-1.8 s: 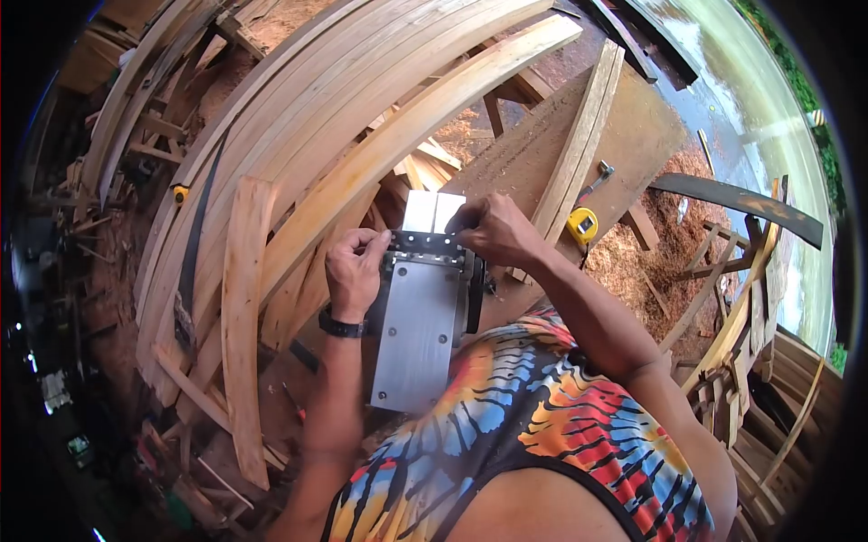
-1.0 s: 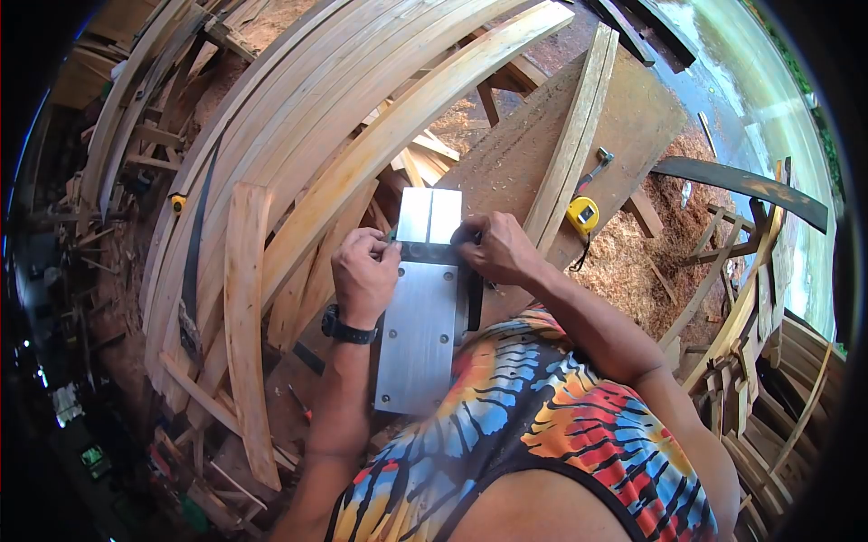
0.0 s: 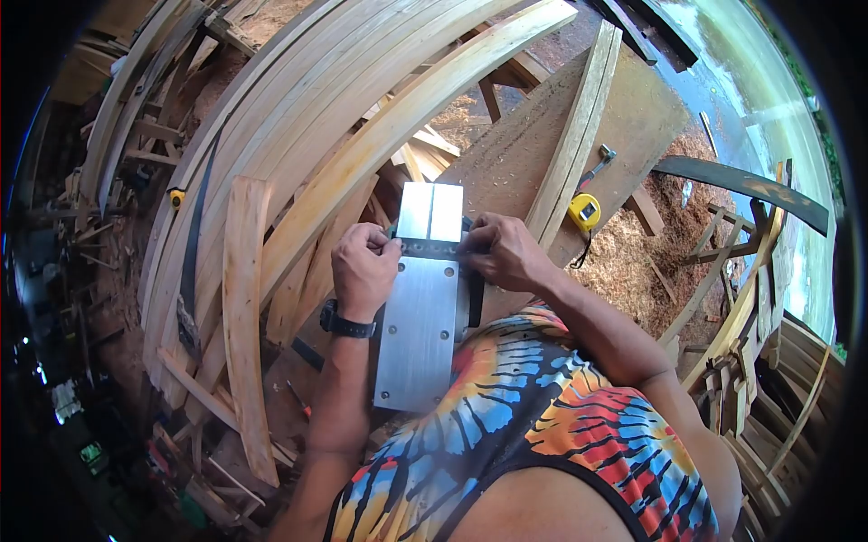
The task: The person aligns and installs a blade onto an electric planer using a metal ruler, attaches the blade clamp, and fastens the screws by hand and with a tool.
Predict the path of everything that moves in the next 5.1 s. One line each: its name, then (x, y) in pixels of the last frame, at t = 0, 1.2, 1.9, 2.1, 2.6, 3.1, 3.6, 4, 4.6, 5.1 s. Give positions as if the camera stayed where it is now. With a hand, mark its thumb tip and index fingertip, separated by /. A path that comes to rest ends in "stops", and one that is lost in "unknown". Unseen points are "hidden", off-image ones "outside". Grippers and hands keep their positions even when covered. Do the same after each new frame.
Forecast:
dark blade clamp with four holes: (429, 248) (424, 260) stops
left hand: (393, 241)/(381, 240) (400, 257)/(403, 250) (400, 259)/(395, 257) (398, 259)/(392, 258) (399, 259)/(397, 254) (399, 260)/(392, 253) (399, 260)/(394, 253) (400, 259)/(397, 251) (403, 263)/(395, 257) (406, 264)/(394, 255)
right hand: (467, 257)/(463, 250) (456, 326)/(458, 266) (510, 267)/(507, 258) (505, 259)/(509, 259) (492, 264)/(496, 263) (467, 261)/(471, 258) (452, 269)/(458, 266) (459, 270)/(455, 265) stops

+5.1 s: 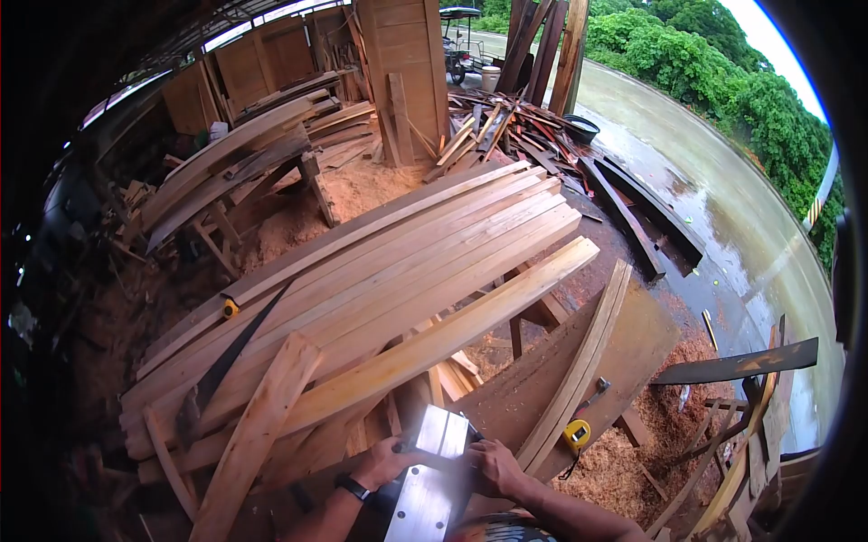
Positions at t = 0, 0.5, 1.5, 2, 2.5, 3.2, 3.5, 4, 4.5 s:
left hand: (425, 457)/(414, 447) (426, 456)/(414, 447) (425, 457)/(413, 446) (424, 457)/(417, 449) (419, 456)/(409, 450) (420, 455)/(415, 451) (421, 455)/(417, 450) (419, 452)/(413, 446) (417, 439)/(415, 448)
right hand: (464, 474)/(461, 462) (462, 477)/(460, 467) (464, 467)/(460, 460) (456, 466)/(460, 459) (455, 463)/(459, 461) (447, 461)/(460, 464) (449, 462)/(458, 464) (499, 440)/(501, 438) (491, 476)/(494, 476)

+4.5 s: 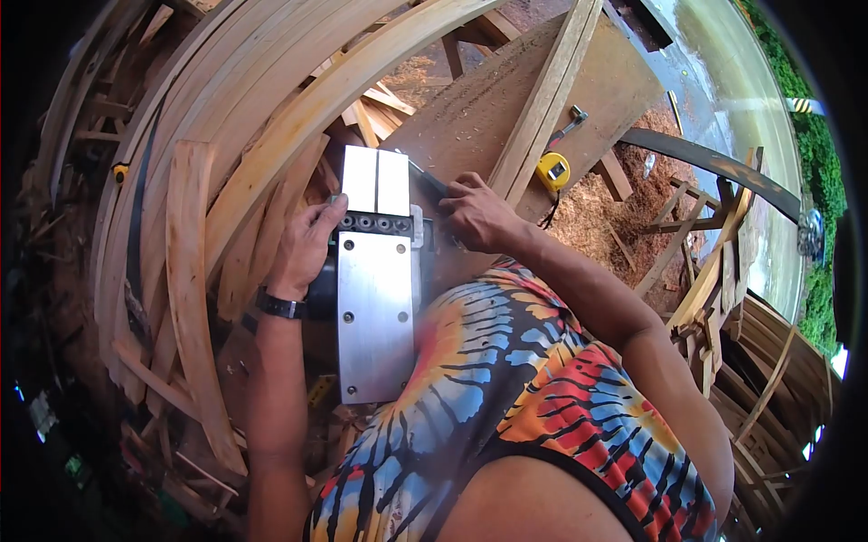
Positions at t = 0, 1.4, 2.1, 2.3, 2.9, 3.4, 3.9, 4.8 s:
left hand: (341, 201)/(345, 216) (332, 218)/(338, 211) (328, 216)/(336, 216) (332, 220)/(343, 216) (326, 214)/(339, 218) (317, 206)/(341, 208) (317, 204)/(340, 205) (357, 264)/(306, 225)
right hand: (454, 233)/(458, 231) (381, 199)/(370, 191) (356, 235)/(349, 218) (357, 233)/(359, 218) (360, 222)/(350, 208) (349, 228)/(348, 206) (352, 217)/(339, 199) (334, 221)/(335, 212)

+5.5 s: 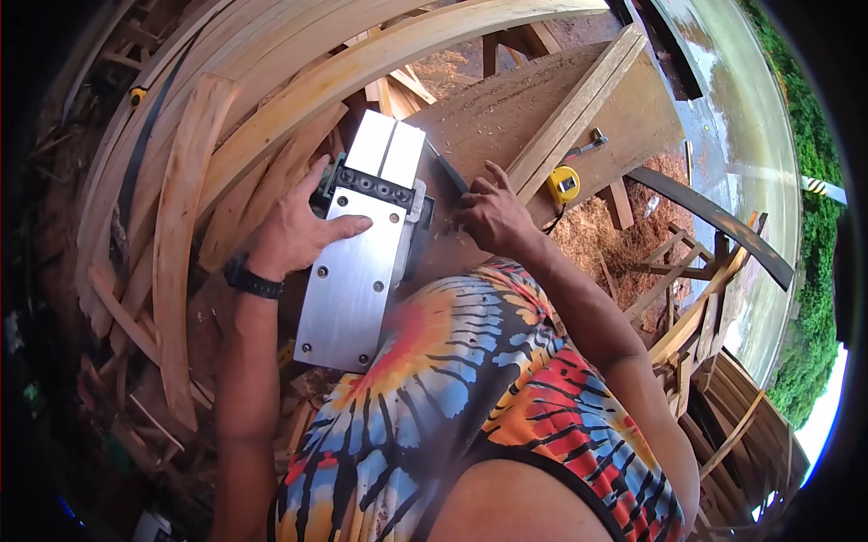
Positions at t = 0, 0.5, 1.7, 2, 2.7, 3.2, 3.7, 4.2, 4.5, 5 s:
electric planer with silver base: (364, 247) (319, 238) (319, 237) (323, 230) (358, 203) (355, 207) (356, 207) (359, 200) (360, 206) (364, 196)
dark blade clamp with four holes: (374, 187) (343, 174) (362, 174) (362, 168) hidden hidden hidden hidden hidden hidden
small dark screw: (403, 196) (369, 182) hidden hidden hidden hidden hidden hidden hidden hidden
small dark screw: (347, 176) (317, 166) hidden hidden hidden hidden hidden hidden hidden hidden
left hand: (363, 224)/(324, 160) (321, 207)/(313, 154) (343, 196)/(347, 143) (350, 180)/(348, 148) (364, 155)/(359, 144) (361, 157)/(355, 146) (361, 158)/(354, 144) (355, 150)/(361, 137) (356, 158)/(350, 138) (357, 147)/(360, 129)
right hand: (469, 220)/(462, 224) (470, 218)/(467, 220) (383, 190)/(379, 180) (381, 185)/(378, 173) (359, 185)/(383, 187) (361, 180)/(384, 181) (374, 168)/(391, 170) (366, 175)/(383, 178) stops

